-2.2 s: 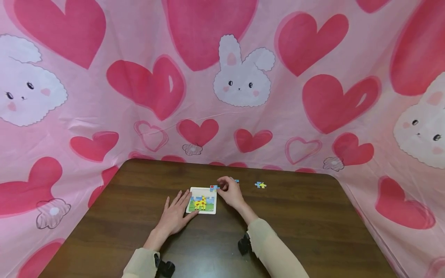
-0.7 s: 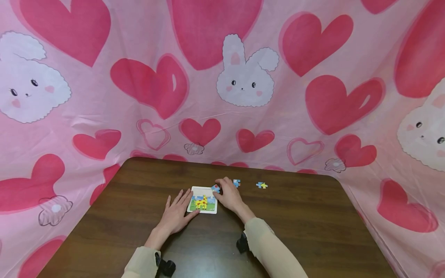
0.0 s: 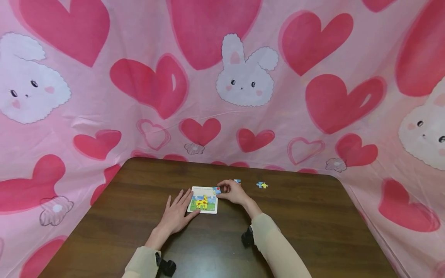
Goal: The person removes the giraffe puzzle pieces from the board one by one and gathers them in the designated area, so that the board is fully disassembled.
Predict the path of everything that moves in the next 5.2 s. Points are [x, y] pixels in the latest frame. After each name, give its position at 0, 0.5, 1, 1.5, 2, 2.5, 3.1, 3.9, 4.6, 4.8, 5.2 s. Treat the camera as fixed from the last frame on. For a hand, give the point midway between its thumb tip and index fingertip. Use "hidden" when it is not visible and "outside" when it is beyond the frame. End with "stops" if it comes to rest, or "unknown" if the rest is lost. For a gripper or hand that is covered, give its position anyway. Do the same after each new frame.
blue puzzle piece with red patch: [217, 190] [218, 190] [218, 193] [222, 190] [240, 186] [260, 186] [284, 186] [287, 188] stops
right hand: [216, 193] [217, 193] [217, 196] [221, 194] [240, 190] [259, 188] [285, 188] [288, 190] [246, 187] [226, 192] [202, 199]

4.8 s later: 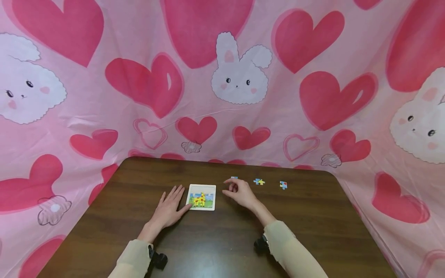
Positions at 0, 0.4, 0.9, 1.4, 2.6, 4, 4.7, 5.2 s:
right hand: [223, 189] [200, 196] [196, 199] [197, 199] [195, 199] [196, 194] [197, 200] [199, 204]

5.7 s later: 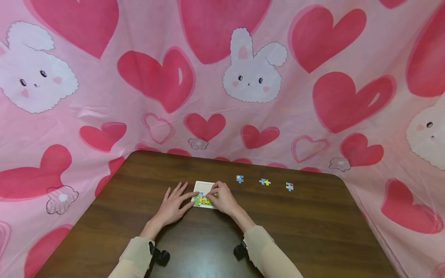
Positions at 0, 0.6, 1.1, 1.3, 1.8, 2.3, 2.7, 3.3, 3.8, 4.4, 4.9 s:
blue-green puzzle piece with yellow corner: [200, 195] [199, 192] [200, 190] [200, 190] [201, 191] [200, 191] [202, 188] [221, 182] [237, 190] [240, 199] [239, 200]
right hand: [205, 199] [206, 200] [204, 194] [201, 193] [201, 193] [201, 194] [203, 191] [222, 186] [240, 194] [241, 202] [240, 202]

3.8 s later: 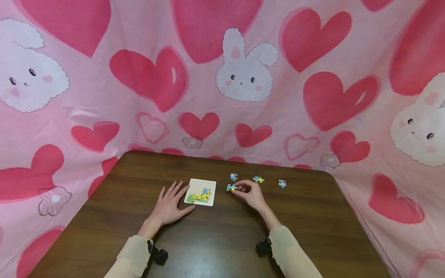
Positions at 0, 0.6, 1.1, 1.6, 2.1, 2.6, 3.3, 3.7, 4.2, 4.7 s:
blue-green puzzle piece with yellow corner: [232, 188] [234, 197] stops
right hand: [234, 191] [236, 200] [235, 200] [235, 201] [237, 197] [218, 192] [207, 195] stops

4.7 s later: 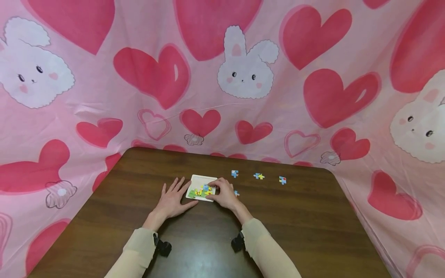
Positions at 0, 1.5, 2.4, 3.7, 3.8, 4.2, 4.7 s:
yellow giraffe-body puzzle piece: [207, 190] [258, 193] stops
right hand: [206, 193] [257, 196] [257, 194] [207, 188] stops

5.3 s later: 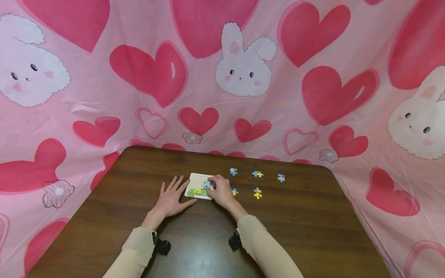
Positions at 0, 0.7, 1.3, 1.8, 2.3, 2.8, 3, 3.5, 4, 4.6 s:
light blue puzzle piece with yellow tab: [207, 185] [221, 180] [253, 182] [275, 192] [280, 195] stops
right hand: [206, 187] [221, 183] [254, 186] [277, 195] [283, 198] [281, 193] [267, 190] [220, 195] [193, 197] [191, 197]

